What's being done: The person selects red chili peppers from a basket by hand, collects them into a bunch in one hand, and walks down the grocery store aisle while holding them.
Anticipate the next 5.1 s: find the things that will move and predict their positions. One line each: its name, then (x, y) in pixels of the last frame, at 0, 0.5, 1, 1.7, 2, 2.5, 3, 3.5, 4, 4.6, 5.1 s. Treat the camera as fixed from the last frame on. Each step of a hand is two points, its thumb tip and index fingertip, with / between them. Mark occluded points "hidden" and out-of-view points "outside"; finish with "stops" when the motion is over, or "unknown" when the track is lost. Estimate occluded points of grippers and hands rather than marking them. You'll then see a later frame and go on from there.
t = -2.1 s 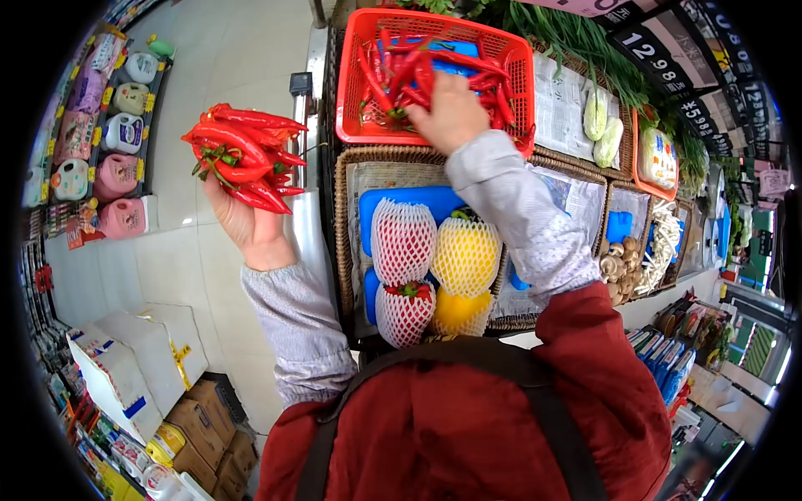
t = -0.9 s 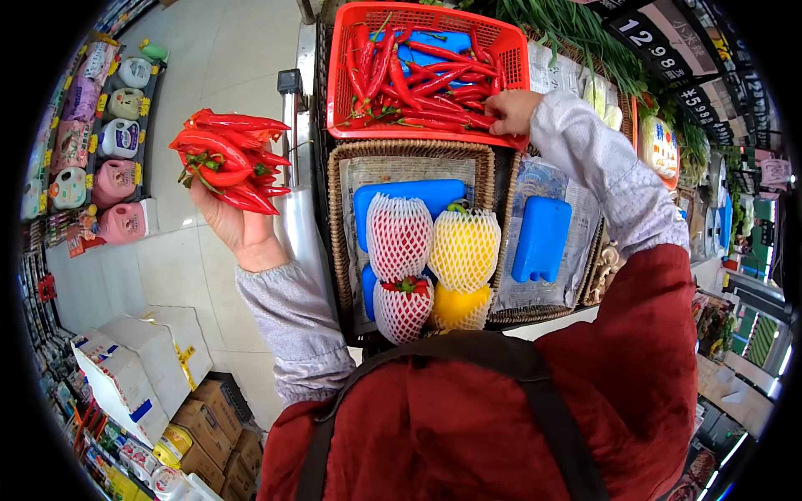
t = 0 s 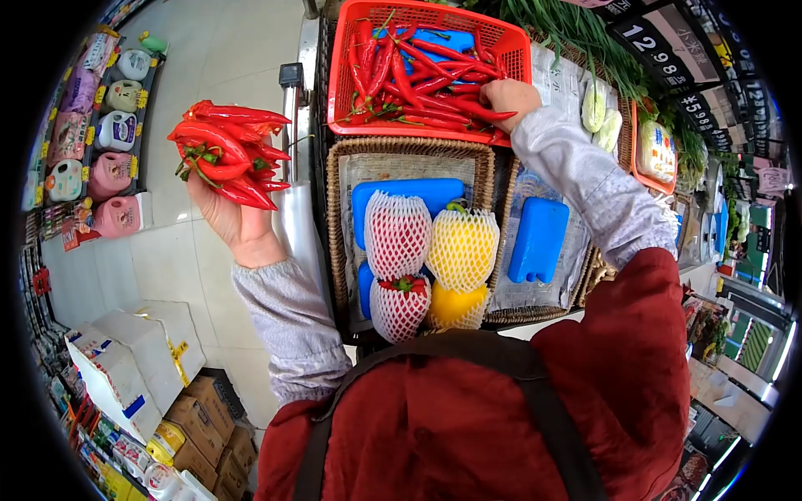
red chili pepper: (482, 111) (498, 62) (164, 129) hidden hidden hidden hidden hidden hidden hidden hidden
right hand: (484, 108)/(492, 103) (517, 51)/(519, 41) (216, 113)/(226, 104) (325, 59)/(332, 35) (479, 117)/(498, 105) (454, 124)/(467, 110) (439, 99)/(450, 94) (430, 49)/(431, 37) (508, 108)/(486, 103) (488, 121)/(473, 108) (464, 32)/(459, 32)

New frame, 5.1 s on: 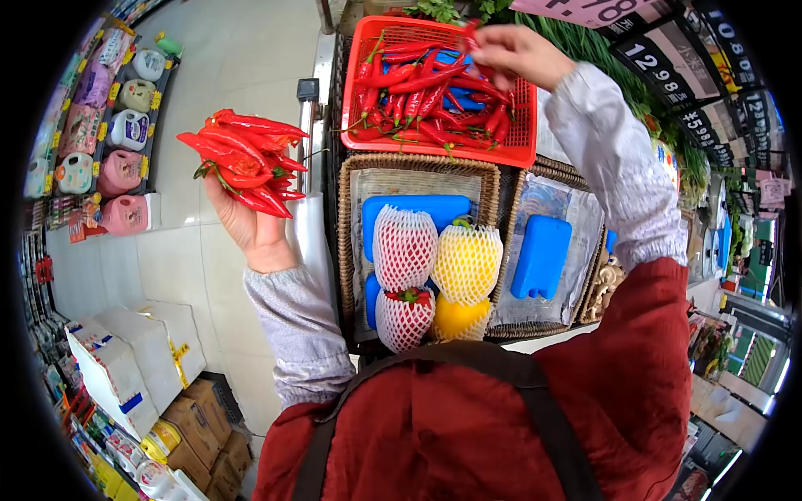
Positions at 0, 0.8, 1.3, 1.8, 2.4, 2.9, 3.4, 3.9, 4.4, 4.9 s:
right hand: (473, 55)/(468, 54) (487, 113)/(494, 75) (483, 100)/(485, 76) (416, 69)/(431, 55) (478, 114)/(488, 89) (481, 128)/(483, 95) (495, 102)/(510, 91) (496, 94)/(508, 92) (522, 82)/(533, 91) (474, 45)/(483, 50)

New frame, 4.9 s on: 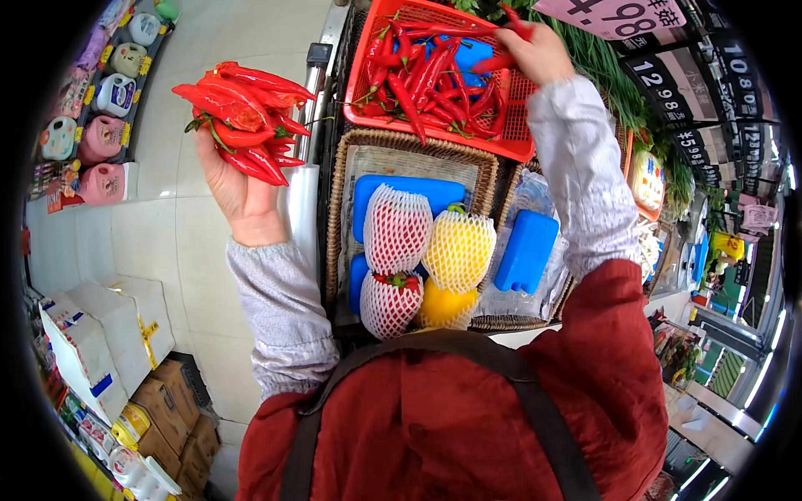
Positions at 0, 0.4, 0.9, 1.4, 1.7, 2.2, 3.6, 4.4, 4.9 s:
bunch of red chili peppers: (246, 119) (243, 120) (244, 119) (250, 118) (254, 118) (256, 116) (269, 172) (236, 133) (220, 134)
red chili pepper: hidden hidden (489, 66) (516, 34) (240, 70) (223, 109) hidden hidden hidden
right hand: (495, 36)/(500, 43) (486, 67)/(488, 61) (483, 98)/(482, 85) (546, 31)/(541, 16) (289, 11)/(285, 15) (222, 68)/(206, 60) (342, 269)/(348, 265) (341, 281)/(346, 279) (357, 273)/(359, 262)

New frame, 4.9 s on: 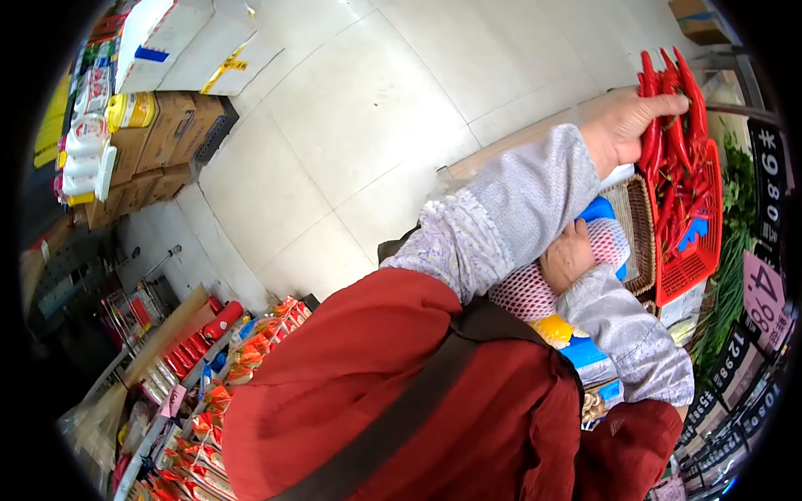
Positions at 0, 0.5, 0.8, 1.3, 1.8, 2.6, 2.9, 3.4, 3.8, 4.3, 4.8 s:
bunch of red chili peppers: (670, 113) (660, 101) (663, 107) (663, 148) (663, 147) (665, 121) (667, 122) (666, 117) (670, 122) hidden hidden
red chili pepper: hidden hidden hidden hidden hidden (709, 320) (704, 269) (704, 232) (710, 240) (693, 237) (697, 244)
left hand: (680, 102)/(687, 99) (679, 99)/(678, 87) (677, 97)/(681, 91) (679, 94)/(692, 99) (676, 91)/(688, 97) (671, 90)/(668, 80) (674, 95)/(670, 81) stops
right hand: (543, 246)/(546, 240) (545, 246)/(544, 218) (557, 241)/(564, 234) (564, 237)/(568, 219) (565, 232)/(565, 230) (729, 321)/(726, 309) (716, 260)/(704, 257) (696, 222)/(693, 229) (702, 233)/(702, 240) (681, 233)/(687, 226) (689, 238)/(697, 237)

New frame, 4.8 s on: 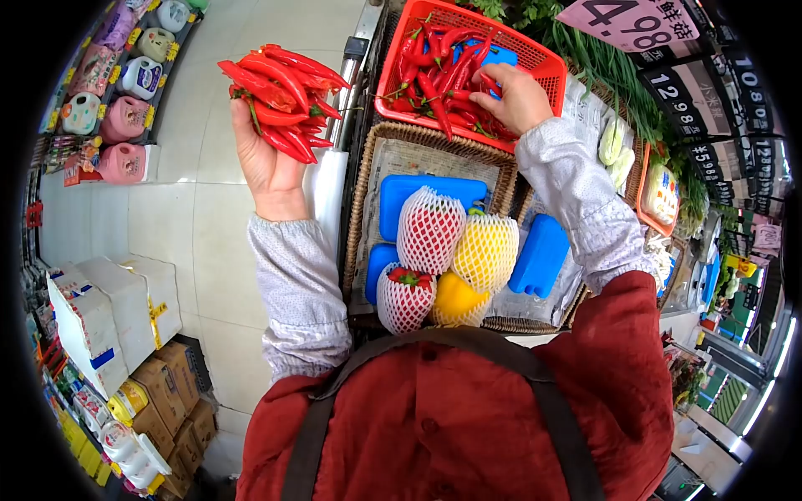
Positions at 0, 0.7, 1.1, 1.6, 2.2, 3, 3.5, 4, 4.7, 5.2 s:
red chili pepper: (491, 85) (514, 48) (522, 81) (500, 99) (547, 66) (519, 88) (524, 93) (512, 20) outside outside
right hand: (476, 93)/(485, 81) (483, 58)/(483, 57) (498, 95)/(500, 92) (481, 117)/(485, 111) (527, 79)/(530, 70) (503, 107)/(517, 103) (505, 109)/(517, 109) (492, 47)/(492, 36) (490, 6)/(493, 4) (459, 52)/(446, 41)

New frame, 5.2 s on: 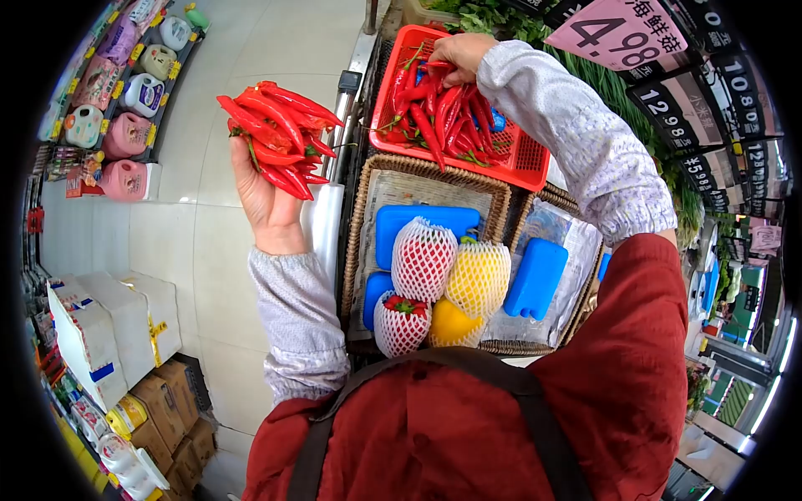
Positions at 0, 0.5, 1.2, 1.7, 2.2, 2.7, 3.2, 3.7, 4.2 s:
bunch of red chili peppers: (279, 135) (280, 134) (283, 132) (391, 175) (644, 357) (667, 395) (682, 383) (697, 370) (707, 355)
red chili pepper: (499, 19) (490, 16) (560, 64) (661, 241) (686, 378) (684, 396) (691, 387) (703, 372) (711, 358)
curved red chili pepper: (439, 68) (466, 47) (516, 68) (635, 235) (674, 378) (674, 396) hidden hidden hidden
left hand: (231, 142)/(254, 108) (234, 142)/(256, 110) (237, 137)/(260, 104) (312, 171)/(358, 102) (650, 359)/(657, 332) (673, 388)/(673, 380) (684, 376)/(681, 377) (699, 363)/(697, 365) (709, 350)/(708, 352)
right hand: (450, 82)/(438, 70) (462, 28)/(454, 22) (531, 48)/(515, 41) (658, 217)/(642, 201) (690, 371)/(680, 365) (682, 394)/(682, 390) (691, 382)/(690, 382) (704, 370)/(703, 369) (712, 355)/(710, 355)

